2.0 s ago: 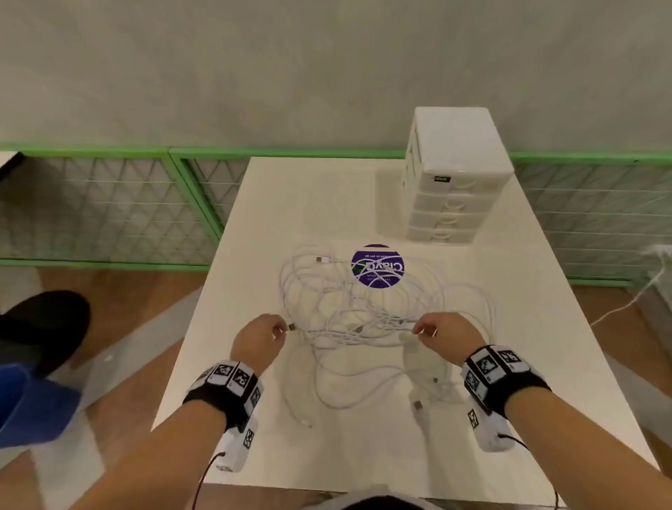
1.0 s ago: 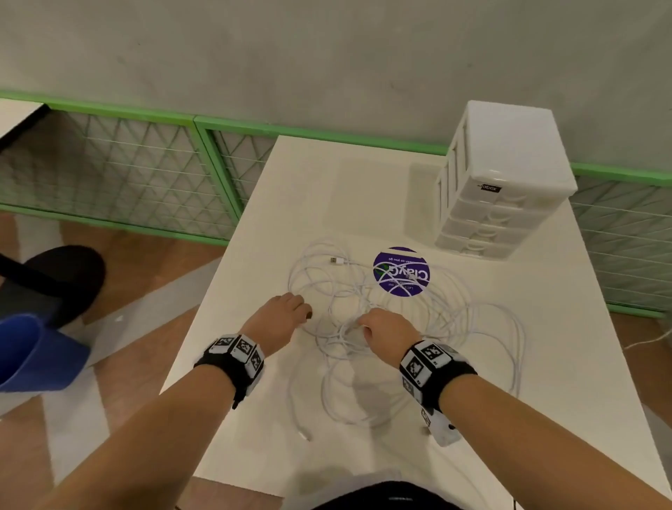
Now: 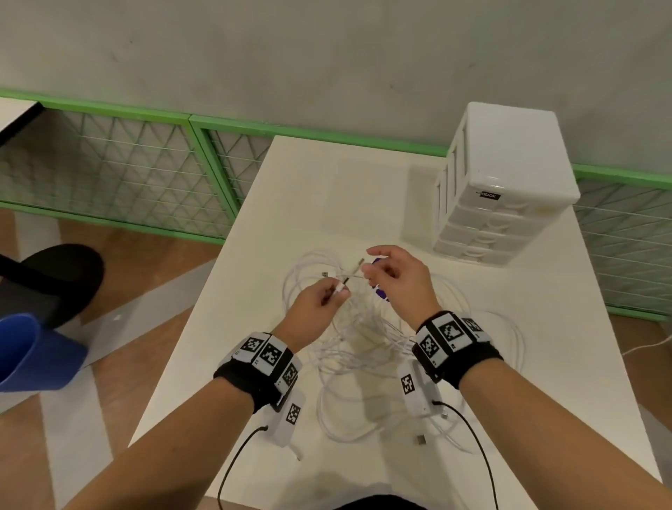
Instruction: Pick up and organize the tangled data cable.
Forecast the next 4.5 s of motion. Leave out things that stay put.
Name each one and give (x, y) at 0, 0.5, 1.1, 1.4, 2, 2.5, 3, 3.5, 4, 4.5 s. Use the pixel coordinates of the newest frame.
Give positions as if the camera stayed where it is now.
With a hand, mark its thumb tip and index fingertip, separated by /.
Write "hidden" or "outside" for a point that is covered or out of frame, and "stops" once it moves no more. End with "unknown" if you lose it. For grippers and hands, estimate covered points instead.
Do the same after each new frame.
tangled white data cables: (368, 339) (353, 340) (374, 343) (385, 330) (402, 334) (398, 337) (407, 321) (408, 327) stops
left hand: (346, 289)/(346, 299) (302, 273)/(313, 278) (367, 243)/(360, 228) (378, 206)/(385, 204) (394, 298)/(394, 298) (394, 281)/(388, 286) (407, 244)/(413, 251) (413, 262)/(420, 256) (412, 257)/(426, 243) (426, 248)/(434, 221)
right hand: (364, 265)/(367, 255) (354, 278)/(353, 278) (375, 239)/(370, 239) (382, 218)/(371, 209) (431, 439)/(418, 414) (410, 325)/(420, 324) (449, 242)/(439, 235) (409, 256)/(412, 249) (446, 243)/(434, 248) (422, 249)/(402, 249)

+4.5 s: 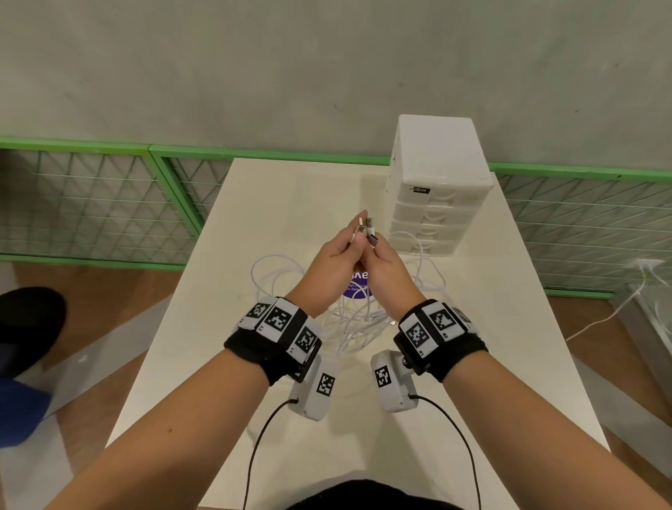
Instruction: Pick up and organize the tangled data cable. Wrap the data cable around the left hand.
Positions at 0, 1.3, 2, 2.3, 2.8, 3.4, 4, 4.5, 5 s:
tangled white data cables: (355, 308) (352, 299) (362, 308) (366, 307) (361, 311) (364, 310) (361, 298) (361, 301) (364, 290)
left hand: (360, 234)/(367, 211) (343, 206)/(351, 229) (339, 195)/(343, 223) (358, 198)/(363, 223) (317, 231)/(295, 273) (359, 239)/(348, 273) (346, 180)/(330, 220) (368, 193)/(358, 235) (328, 164)/(327, 206)
right hand: (359, 236)/(345, 239) (336, 274)/(332, 253) (355, 303)/(363, 284) (333, 270)/(335, 263) (351, 260)/(341, 265) (364, 240)/(363, 245) (363, 279)/(367, 265) (354, 284)/(355, 263) (351, 315)/(362, 293)

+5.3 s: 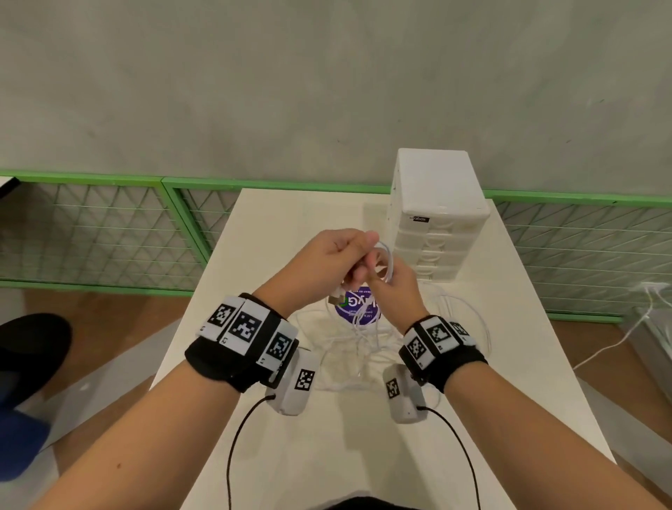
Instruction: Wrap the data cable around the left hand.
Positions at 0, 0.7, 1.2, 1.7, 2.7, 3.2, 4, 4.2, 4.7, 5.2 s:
tangled white data cables: (365, 328) (377, 332) (370, 344) (368, 347) (351, 331) (348, 335) (353, 337) (355, 326) (349, 323) (354, 320)
left hand: (371, 230)/(368, 265) (362, 178)/(361, 219) (353, 249)/(356, 289) (342, 171)/(375, 187) (352, 278)/(333, 295) (353, 285)/(333, 304) (339, 290)/(315, 297) (316, 292)/(297, 303) (337, 274)/(327, 293) (345, 259)/(332, 276)
right hand: (356, 263)/(361, 261) (355, 302)/(363, 274) (368, 231)/(366, 233) (344, 305)/(343, 312) (355, 306)/(361, 281) (355, 291)/(356, 301) (352, 284)/(348, 293) (397, 271)/(390, 275) (351, 302)/(351, 273) (369, 311)/(387, 272)

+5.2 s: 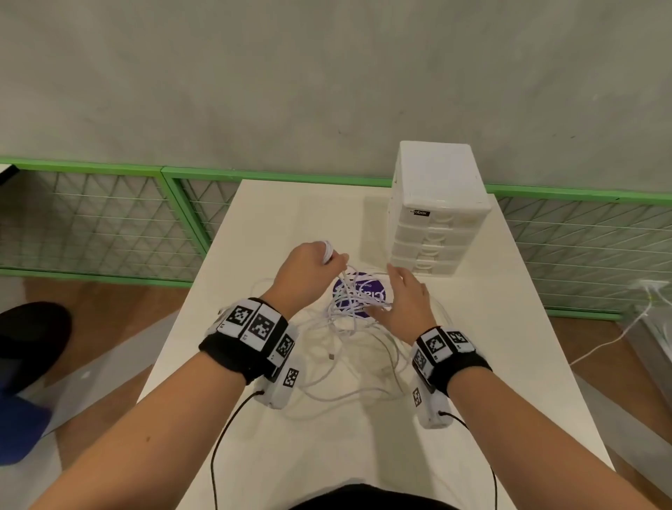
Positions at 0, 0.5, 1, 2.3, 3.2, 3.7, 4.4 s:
tangled white data cables: (352, 313) (347, 314) (353, 307) (339, 322) (341, 315) (340, 319) (339, 322)
left hand: (344, 252)/(331, 269) (344, 257)/(336, 273) (348, 267)/(346, 279) (330, 317)/(321, 324) (325, 321)/(317, 321) (340, 316)/(320, 315) (323, 317)/(315, 322)
right hand: (367, 304)/(386, 266) (350, 300)/(357, 293) (357, 315)/(366, 290) (348, 302)/(345, 301) (352, 270)/(344, 272) (336, 320)/(344, 305) (347, 313)/(369, 297)

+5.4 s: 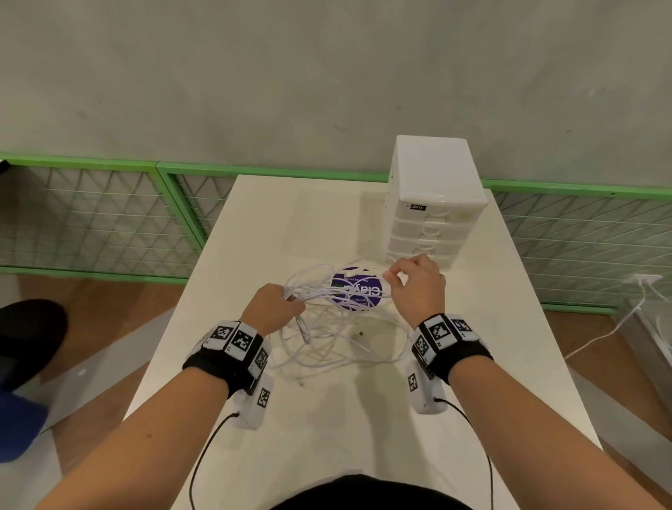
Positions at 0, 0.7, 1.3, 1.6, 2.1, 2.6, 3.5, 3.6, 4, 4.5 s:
tangled white data cables: (334, 310) (337, 309) (344, 301) (340, 311) (355, 305) (352, 304) (348, 302) (348, 304) (346, 311) (355, 292)
left hand: (299, 305)/(283, 308) (331, 273)/(313, 286) (330, 266)/(330, 281) (341, 261)/(323, 281) (341, 288)/(315, 302) (335, 264)/(306, 277) (352, 249)/(320, 268) (349, 254)/(313, 268) (341, 250)/(308, 261) (360, 257)/(324, 267)
right hand: (386, 273)/(390, 277) (325, 308)/(325, 290) (359, 285)/(363, 295) (329, 294)/(328, 284) (359, 315)/(357, 286) (346, 341)/(373, 271) (335, 332)/(353, 274) (337, 329)/(348, 276) (352, 309)/(346, 292) (321, 338)/(337, 277)

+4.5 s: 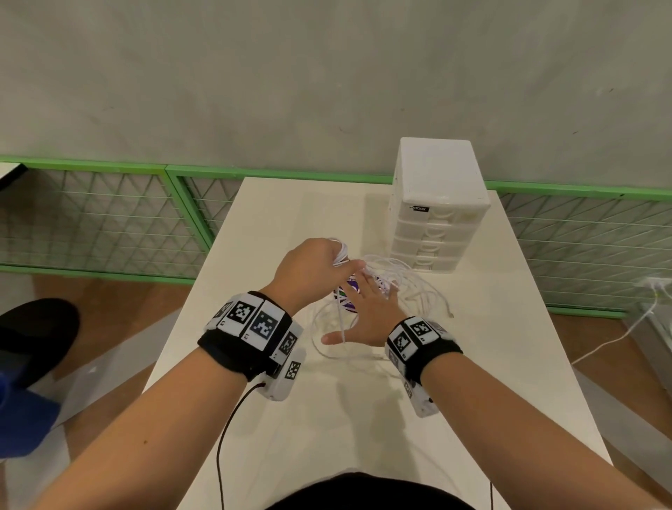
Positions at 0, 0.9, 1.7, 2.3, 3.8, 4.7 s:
tangled white data cables: (357, 292) (355, 313) (371, 295) (354, 298) (342, 290) (338, 293)
left hand: (362, 258)/(326, 267) (351, 237)/(317, 251) (360, 287)/(327, 317) (338, 189)/(368, 222) (330, 264)/(316, 279) (322, 234)/(333, 245)
right hand: (324, 337)/(340, 277) (370, 279)/(362, 284) (376, 273)/(359, 264) (340, 314)/(342, 288) (355, 295)/(353, 286) (367, 297)/(366, 282)

